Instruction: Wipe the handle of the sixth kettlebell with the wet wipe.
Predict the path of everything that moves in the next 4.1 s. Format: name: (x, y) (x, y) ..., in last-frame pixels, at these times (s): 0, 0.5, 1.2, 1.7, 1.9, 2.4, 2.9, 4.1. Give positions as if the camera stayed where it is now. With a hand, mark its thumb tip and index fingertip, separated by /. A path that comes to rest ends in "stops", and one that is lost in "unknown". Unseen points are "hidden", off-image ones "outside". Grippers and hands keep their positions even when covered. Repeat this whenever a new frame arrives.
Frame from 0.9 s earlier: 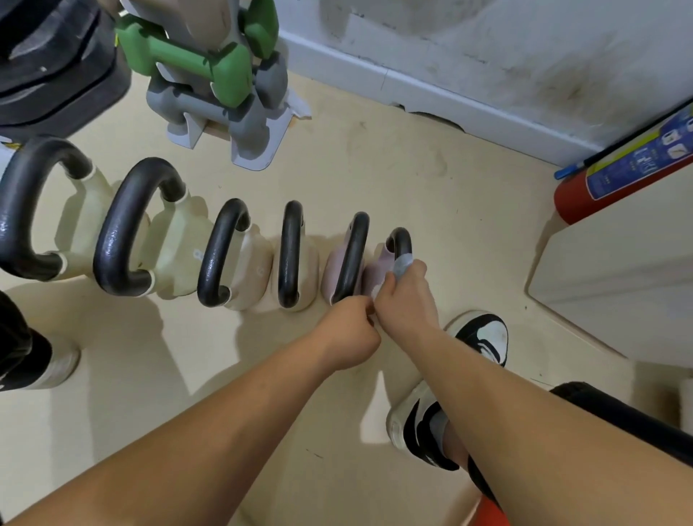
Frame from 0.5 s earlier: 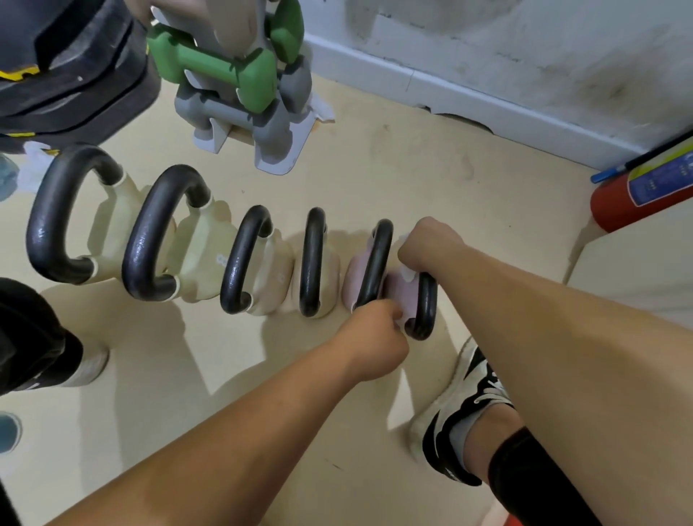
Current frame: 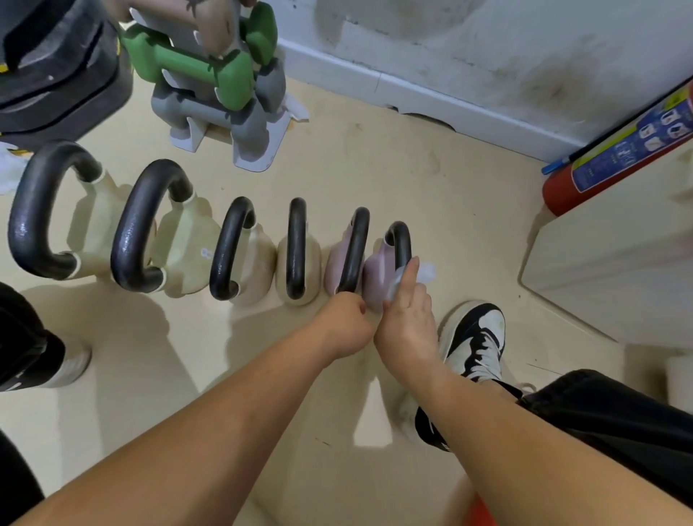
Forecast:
white wet wipe: (412, 275) (395, 219) (392, 352) (332, 232) (353, 240) (340, 262) (384, 263) (416, 229)
left hand: (364, 318)/(367, 326) (366, 312)/(373, 312) (377, 306)/(375, 325) (307, 222)/(320, 234) (360, 265)/(368, 269) (348, 280)/(353, 288) (403, 277)/(409, 276) (417, 209)/(409, 217)
right hand: (390, 303)/(419, 259) (389, 225)/(390, 234) (389, 338)/(375, 342) (391, 233)/(387, 246) (380, 234)/(376, 242) (398, 234)/(405, 260) (400, 235)/(407, 256) (405, 174)/(394, 201)

